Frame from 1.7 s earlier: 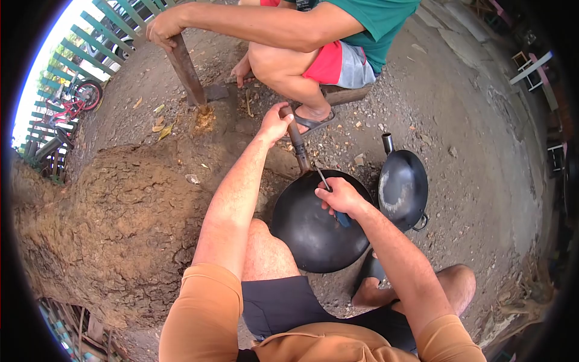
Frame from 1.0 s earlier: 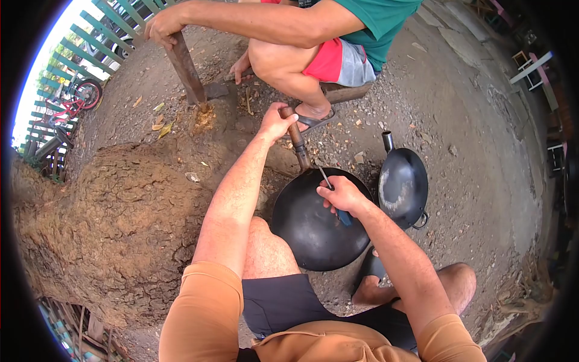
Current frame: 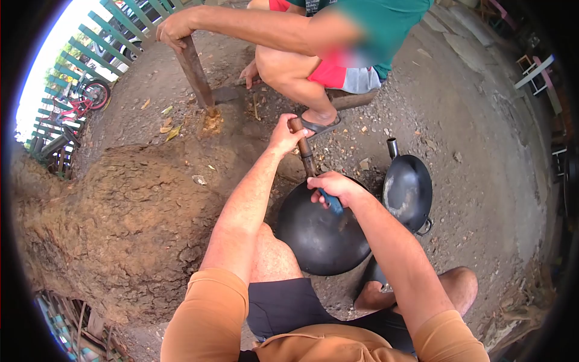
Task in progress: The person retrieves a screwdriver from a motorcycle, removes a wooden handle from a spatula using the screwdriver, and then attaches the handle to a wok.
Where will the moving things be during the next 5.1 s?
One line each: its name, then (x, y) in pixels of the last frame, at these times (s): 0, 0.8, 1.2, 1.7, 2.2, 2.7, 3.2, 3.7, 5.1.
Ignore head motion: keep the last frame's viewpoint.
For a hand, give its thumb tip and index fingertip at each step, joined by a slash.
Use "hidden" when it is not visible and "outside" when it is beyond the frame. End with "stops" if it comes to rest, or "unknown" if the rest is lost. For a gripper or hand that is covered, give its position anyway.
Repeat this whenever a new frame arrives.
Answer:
wooden handle with metal collar: (301, 139) (299, 143) (299, 142) (244, 120) (282, 130) (291, 133) (293, 139) stops
blue-handled screwdriver: (327, 195) (402, 246) (398, 243) (404, 243) (405, 246) (410, 247) (394, 207) (330, 203) (359, 201)
left hand: (306, 132)/(295, 117) (303, 133)/(291, 120) (301, 132)/(289, 119) (230, 112)/(201, 104) (275, 118)/(261, 108) (290, 118)/(281, 106) (294, 125)/(283, 114) (296, 130)/(291, 116) (279, 139)/(276, 116)
right hand: (309, 184)/(313, 192) (386, 257)/(395, 249) (387, 252)/(394, 243) (393, 253)/(399, 239) (393, 255)/(399, 239) (399, 256)/(402, 240) (381, 198)/(383, 193) (318, 195)/(322, 187) (351, 203)/(357, 182)

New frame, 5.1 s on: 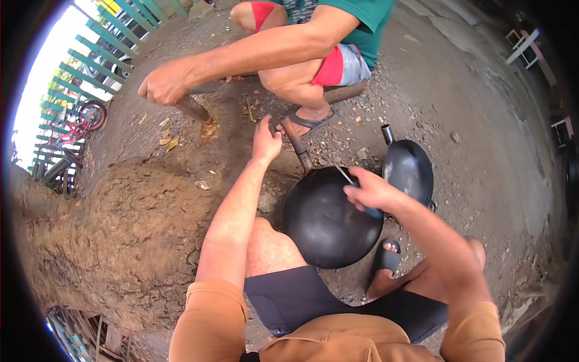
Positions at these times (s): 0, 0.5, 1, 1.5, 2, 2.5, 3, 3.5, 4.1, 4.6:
wooden handle with metal collar: (292, 136) (291, 144) (269, 168) (271, 181) (278, 181) (286, 167) (270, 157) (238, 149) (248, 154) (255, 153)
blue-handled screwdriver: (356, 188) (420, 222) (401, 203) (307, 198) (313, 204) (321, 196) (333, 189) (283, 193) (293, 201) (297, 203)
left hand: (275, 137)/(269, 115) (295, 147)/(297, 142) (269, 173)/(271, 168) (271, 188)/(272, 181) (272, 183)/(271, 178) (277, 167)/(283, 148) (262, 143)/(254, 132) (216, 143)/(207, 140) (232, 142)/(223, 135) (240, 141)/(231, 132)
right hand: (348, 190)/(353, 170) (419, 236)/(420, 199) (398, 216)/(398, 209) (292, 207)/(301, 190) (296, 208)/(304, 195) (310, 195)/(319, 180) (322, 194)/(324, 184) (287, 203)/(278, 167) (298, 210)/(292, 181) (301, 210)/(295, 181)

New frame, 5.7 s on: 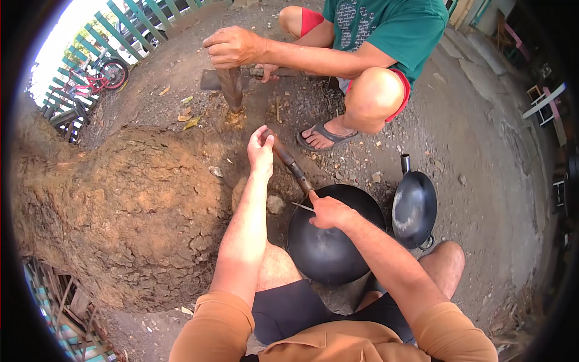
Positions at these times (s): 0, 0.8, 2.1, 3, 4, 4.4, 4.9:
large black wok: (337, 234) (337, 234) (337, 234) (337, 234) (341, 238) (363, 245) hidden
wooden handle with metal collar: (281, 152) (292, 159) (297, 161) (291, 157) (254, 186) (275, 233) (220, 347)
blue-handled screwdriver: (317, 212) (336, 225) (336, 228) (331, 229) (327, 183) (409, 251) hidden
left hand: (271, 136)/(265, 126) (281, 140)/(284, 142) (272, 131)/(274, 128) (278, 153)/(290, 145) (266, 206)/(256, 204) (287, 258)/(273, 251) outside/(212, 360)
right hand: (314, 221)/(316, 191) (330, 233)/(335, 205) (331, 237)/(336, 209) (326, 237)/(332, 220) (315, 190)/(331, 178) (389, 244)/(405, 230) unknown

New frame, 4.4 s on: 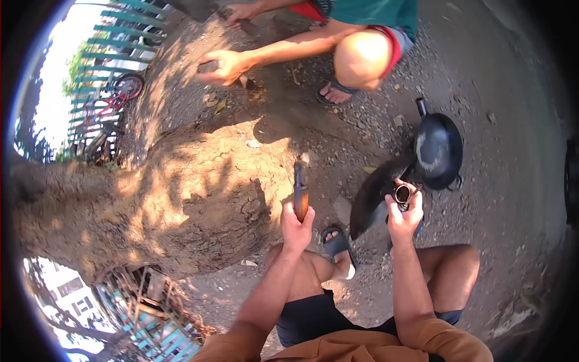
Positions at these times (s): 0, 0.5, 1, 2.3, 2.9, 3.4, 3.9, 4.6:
wooden handle with metal collar: (300, 192) (259, 279) (431, 325) hidden hidden hidden hidden hidden
left hand: (311, 210)/(301, 206) (274, 303)/(256, 290) (423, 340)/(404, 333) unknown

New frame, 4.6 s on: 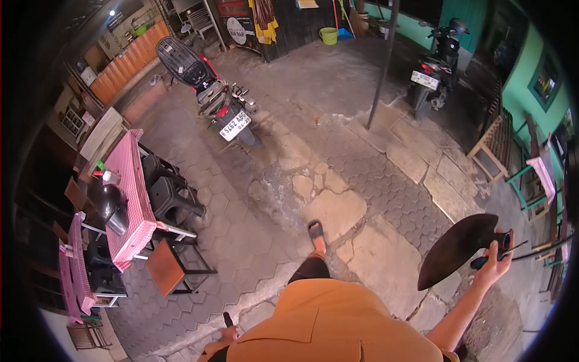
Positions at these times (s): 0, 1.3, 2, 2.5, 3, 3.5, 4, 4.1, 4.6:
large black wok: (455, 249) (316, 27) (275, 38) (280, 56) (277, 65) (275, 69) stops
wooden handle with metal collar: (229, 323) (272, 107) (255, 57) (255, 71) (248, 72) (248, 74) (254, 81) stops
blue-handled screwdriver: (495, 255) (312, 6) (274, 25) (275, 44) (268, 62) (263, 76) (272, 79) (273, 78) (272, 63)
left hand: (238, 321)/(238, 325) (275, 106)/(276, 107) (259, 55)/(258, 57) (257, 70)/(257, 72) (252, 72)/(251, 73) (252, 74)/(250, 76) (256, 82)/(253, 82) stops
right hand: (494, 240)/(510, 230) (307, 6)/(309, 2) (271, 26)/(271, 25) (272, 44)/(272, 43) (268, 64)/(265, 62) (265, 76)/(263, 74) (270, 80)/(270, 80) (270, 79)/(270, 78) (268, 64)/(269, 64)

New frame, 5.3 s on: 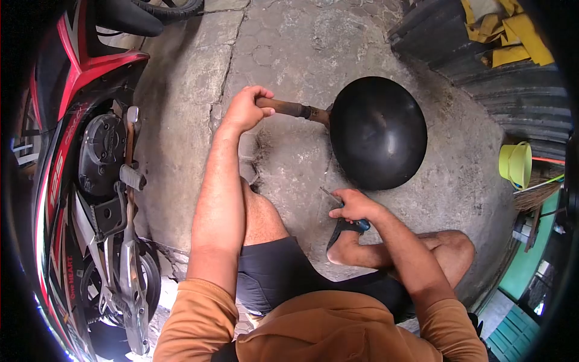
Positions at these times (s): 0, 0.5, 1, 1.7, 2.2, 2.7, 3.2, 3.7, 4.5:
wooden handle with metal collar: (280, 107) (281, 107) (286, 107) (282, 104) (289, 103) stops
blue-handled screwdriver: (346, 209) (338, 199) (340, 190) (342, 189) (340, 192) (333, 194) (310, 211) (298, 223) (298, 223)
left hand: (272, 113)/(270, 97) (269, 110)/(267, 96) (277, 106)/(272, 97) (267, 106)/(266, 93) (275, 103)/(275, 90) (279, 97)/(273, 91) (285, 102)/(276, 97) stops
right hand: (333, 216)/(336, 195) (333, 207)/(335, 191) (333, 198)/(338, 182) (336, 196)/(342, 180) (334, 200)/(339, 182) (328, 202)/(331, 185) (308, 206)/(310, 196) (303, 176)/(303, 172) (336, 115)/(336, 113)

